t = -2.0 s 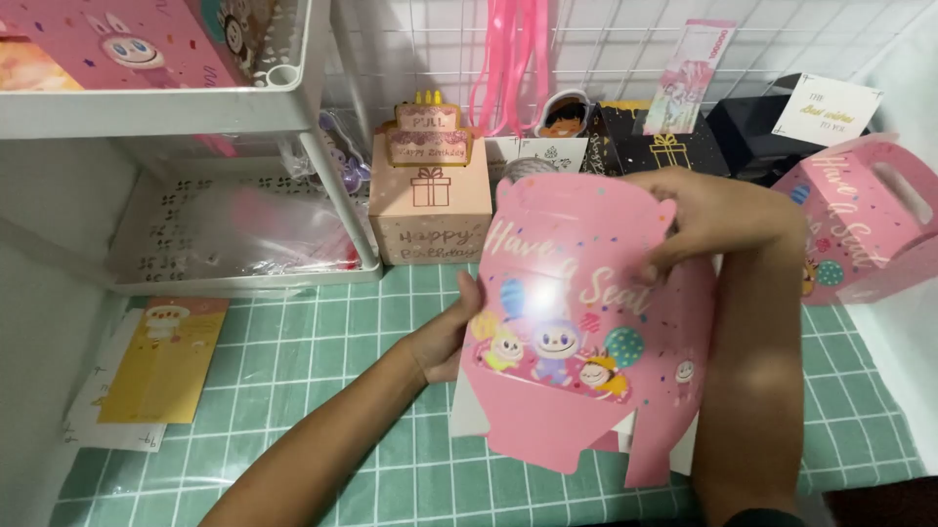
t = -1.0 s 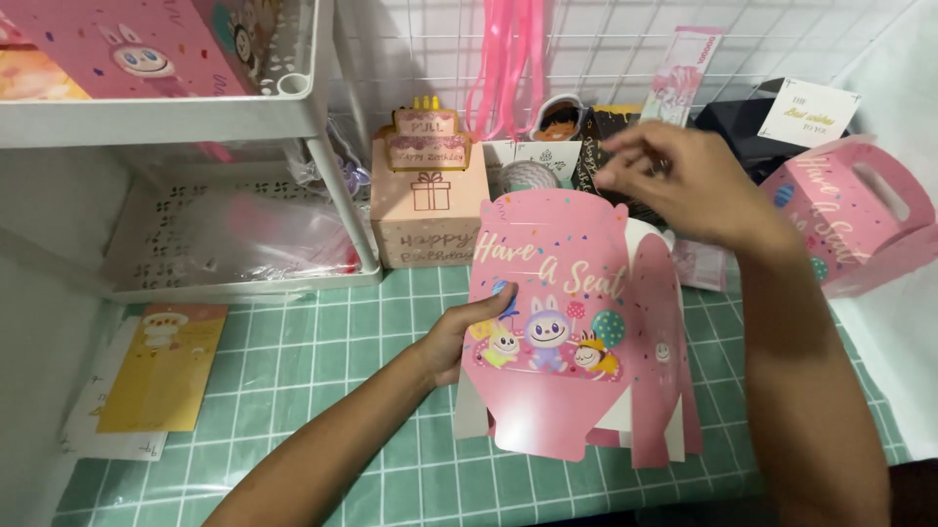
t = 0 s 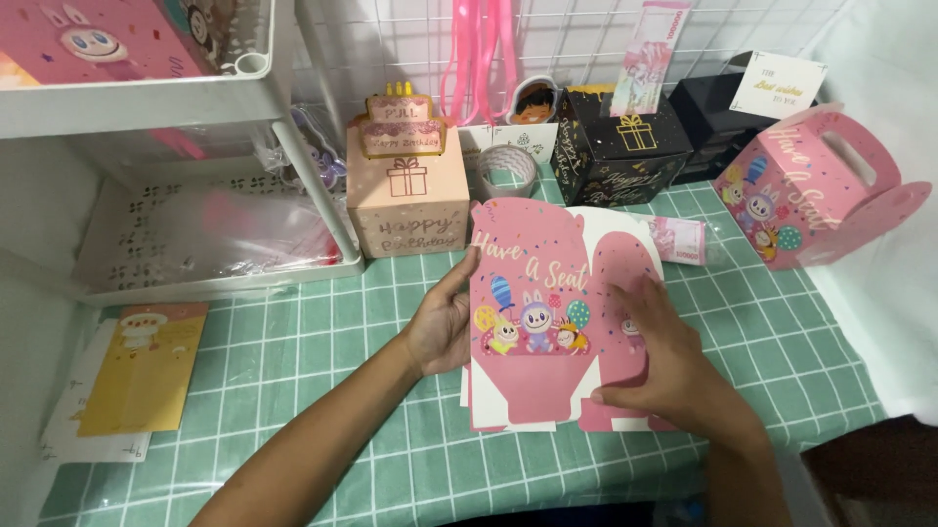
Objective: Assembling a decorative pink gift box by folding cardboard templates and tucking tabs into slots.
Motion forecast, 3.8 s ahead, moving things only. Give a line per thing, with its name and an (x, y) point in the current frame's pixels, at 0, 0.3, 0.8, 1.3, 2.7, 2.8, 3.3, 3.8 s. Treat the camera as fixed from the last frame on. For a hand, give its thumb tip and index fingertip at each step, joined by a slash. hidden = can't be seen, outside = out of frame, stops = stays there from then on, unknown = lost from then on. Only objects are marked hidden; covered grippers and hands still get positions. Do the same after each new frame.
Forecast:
pink "Have A Seat" gift box template: (551, 307) (555, 301) (564, 297) (571, 294) (566, 267) (567, 275) (584, 289) (602, 311)
left hand: (474, 251)/(541, 268) (527, 338)/(542, 298) (527, 342)/(542, 312) (514, 302)/(544, 298) (511, 325)/(529, 291) (514, 332)/(533, 296) (557, 364)/(561, 312) (560, 435)/(583, 328)
right hand: (597, 400)/(616, 287) (614, 383)/(602, 287) (626, 360)/(604, 310) (626, 332)/(611, 292) (618, 324)/(613, 254) (624, 329)/(603, 259) (669, 344)/(643, 277) (597, 325)/(577, 276)

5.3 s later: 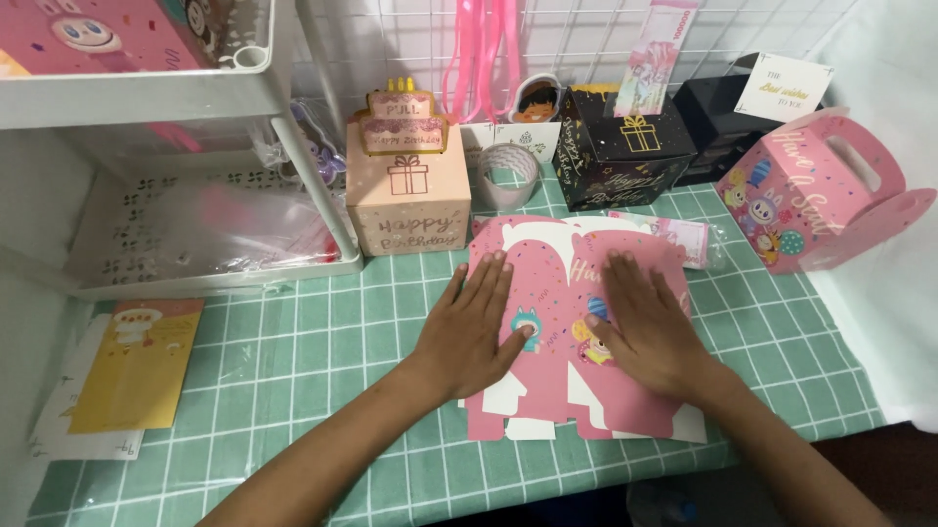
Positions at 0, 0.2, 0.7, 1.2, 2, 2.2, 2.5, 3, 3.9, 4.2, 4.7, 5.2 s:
pink banknote in clear plastic sleeve: (682, 240) (682, 240) (682, 240) (675, 240) (709, 223) (701, 217) (715, 238) stops
thin black and yellow craft knife: hidden hidden hidden hidden (672, 246) (671, 244) (658, 232) (675, 209) stops
left hand: (532, 329)/(508, 269) (531, 325)/(510, 270) (518, 318)/(509, 272) (511, 318)/(519, 271) (505, 323)/(506, 293) (508, 327)/(509, 293) (510, 326)/(522, 280) (525, 323)/(523, 275) (525, 314)/(511, 266) (526, 314)/(511, 266) (505, 303)/(506, 264) (504, 329)/(497, 268)
right hand: (588, 324)/(603, 268) (546, 342)/(552, 283) (621, 303)/(642, 258) (680, 278)/(673, 207) (712, 267)/(724, 218) (691, 258)/(687, 217) (681, 244)/(681, 238) (729, 220)/(718, 203) (592, 293)/(623, 242) (596, 315)/(612, 256) (511, 353)/(513, 291) (596, 284)/(613, 238)

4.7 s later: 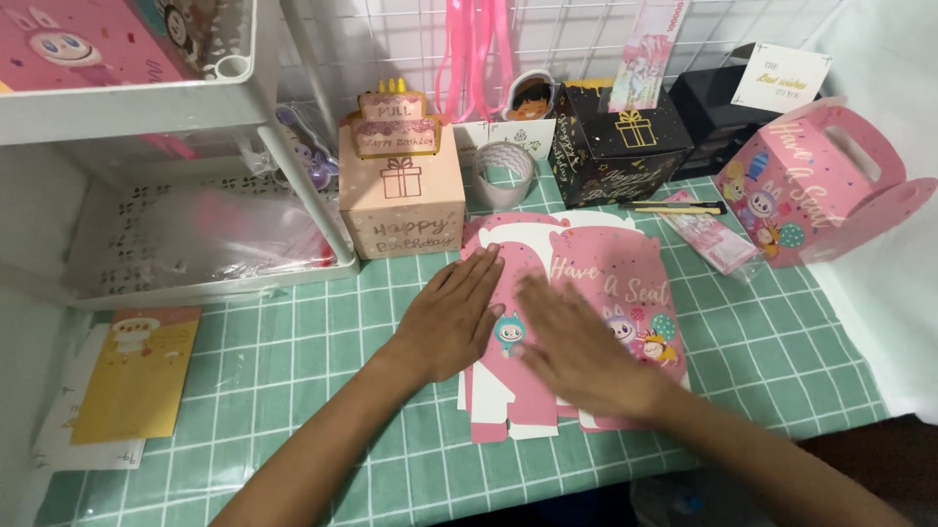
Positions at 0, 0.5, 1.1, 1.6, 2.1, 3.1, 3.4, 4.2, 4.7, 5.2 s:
pink "Have A Seat" gift box template: (575, 322) (588, 310) (591, 310) (593, 311) (596, 314) (593, 311) (592, 305) (594, 295) (579, 214) (593, 182)
left hand: (502, 304)/(503, 264) (503, 330)/(495, 268) (508, 325)/(500, 271) (510, 323)/(502, 269) (509, 324)/(501, 271) (507, 303)/(503, 265) (507, 309)/(510, 268) (551, 417)/(524, 296) (559, 304)/(512, 192) (556, 256)/(574, 197)
right hand: (511, 353)/(511, 291) (595, 282)/(611, 234) (501, 345)/(495, 292) (642, 287)/(661, 245) (500, 369)/(502, 311) (596, 361)/(569, 302) (616, 349)/(567, 301) (721, 199)/(699, 124) (662, 149)/(655, 112) (639, 221)/(626, 190)

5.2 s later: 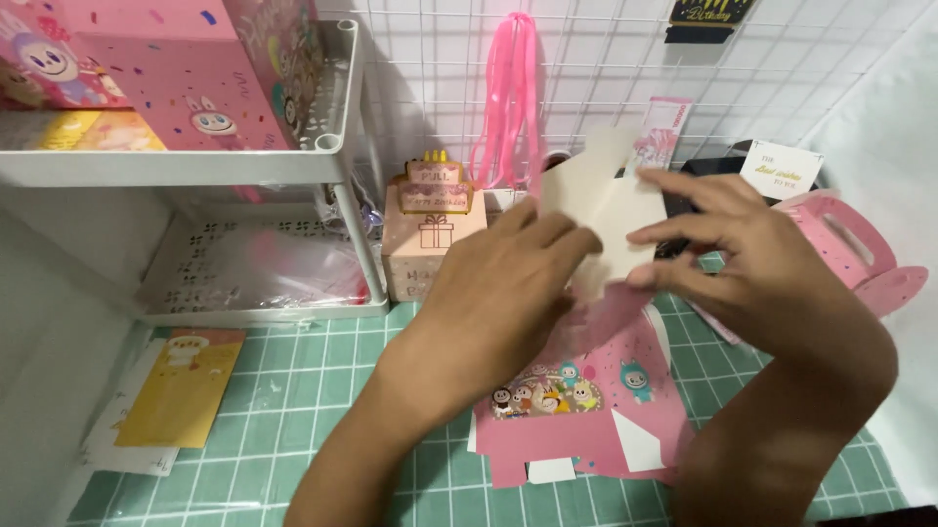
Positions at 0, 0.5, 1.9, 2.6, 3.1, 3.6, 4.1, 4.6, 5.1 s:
pink "Have A Seat" gift box template: (601, 249) (583, 248) (581, 254) (583, 259) (590, 260) (564, 233) (601, 275) (596, 274) (590, 288)
left hand: (568, 306)/(584, 259) (512, 321)/(554, 331) (533, 339)/(563, 370) (485, 305)/(518, 316) (514, 317)/(541, 328) (482, 290)/(483, 298) (553, 347)/(539, 304) (513, 297)/(550, 264) (529, 280)/(551, 246)
right hand: (637, 283)/(629, 257) (597, 253)/(630, 259) (619, 303)/(608, 344) (579, 298)/(602, 335) (594, 294)/(600, 328) (660, 278)/(681, 164) (685, 270)/(685, 264) (669, 280)/(713, 255) (624, 342)/(627, 273)

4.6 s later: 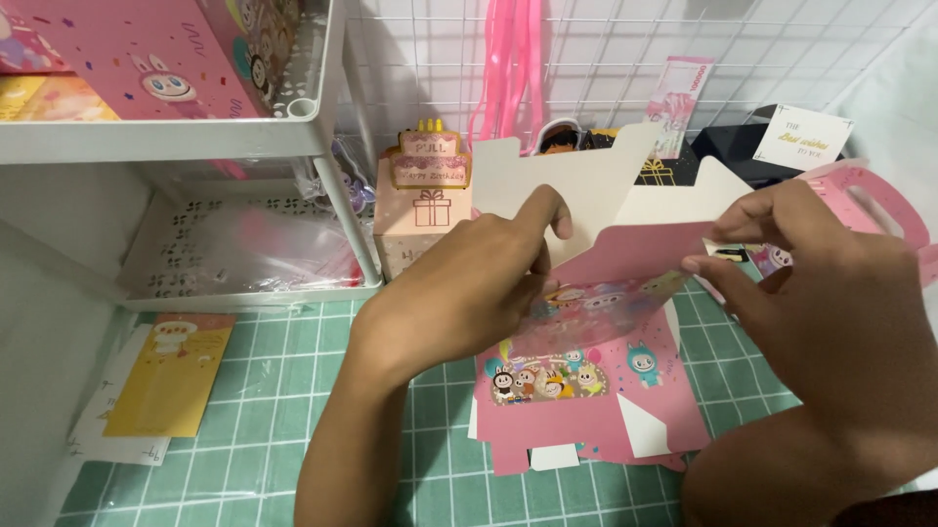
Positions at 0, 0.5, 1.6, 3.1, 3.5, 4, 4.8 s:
pink "Have A Seat" gift box template: (608, 256) (601, 272) (597, 266) (588, 266) (586, 261) (575, 257) (607, 270)
left hand: (515, 283)/(557, 246) (534, 265)/(558, 226) (507, 297)/(531, 316) (489, 268)/(503, 287) (463, 270)/(473, 284) (627, 330)/(584, 336) (561, 281)/(558, 224)
right hand: (690, 262)/(741, 234) (637, 331)/(642, 254) (647, 310)/(605, 277) (632, 286)/(641, 299) (754, 282)/(684, 258) (654, 282)/(687, 219) (633, 318)/(626, 242)

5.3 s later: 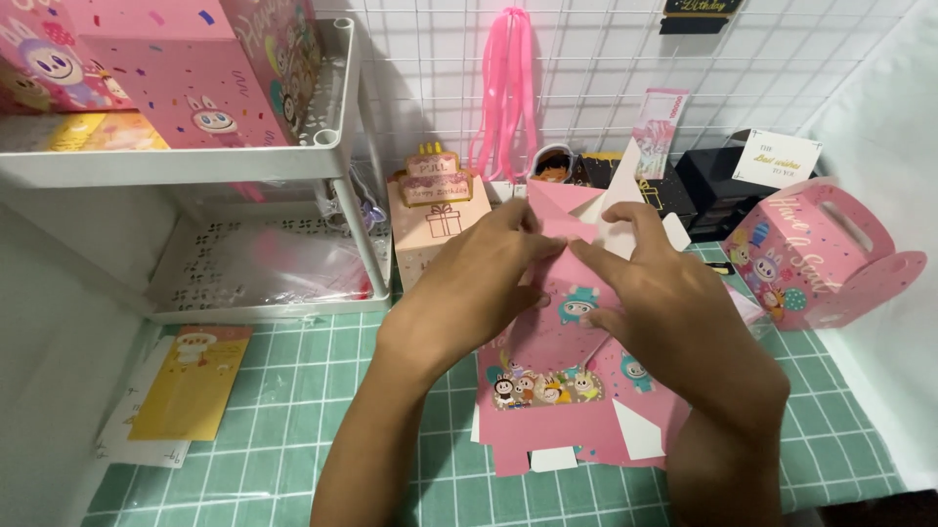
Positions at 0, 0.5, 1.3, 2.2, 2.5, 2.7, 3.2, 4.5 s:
pink "Have A Seat" gift box template: (572, 271) (562, 272) (578, 263) (576, 278) (579, 278) (588, 291) (593, 298) (619, 322)
left hand: (533, 288)/(538, 280) (508, 293)/(499, 294) (533, 293)/(565, 241) (575, 286)/(585, 258) (573, 276)/(572, 257) (580, 271)/(571, 256) (602, 303)/(578, 287) (584, 296)/(575, 246)
right hand: (598, 315)/(580, 253) (593, 302)/(582, 285) (636, 287)/(596, 265) (616, 326)/(598, 282) (618, 313)/(602, 303) (634, 239)/(654, 289) (599, 228)/(610, 266) (624, 212)/(642, 216)

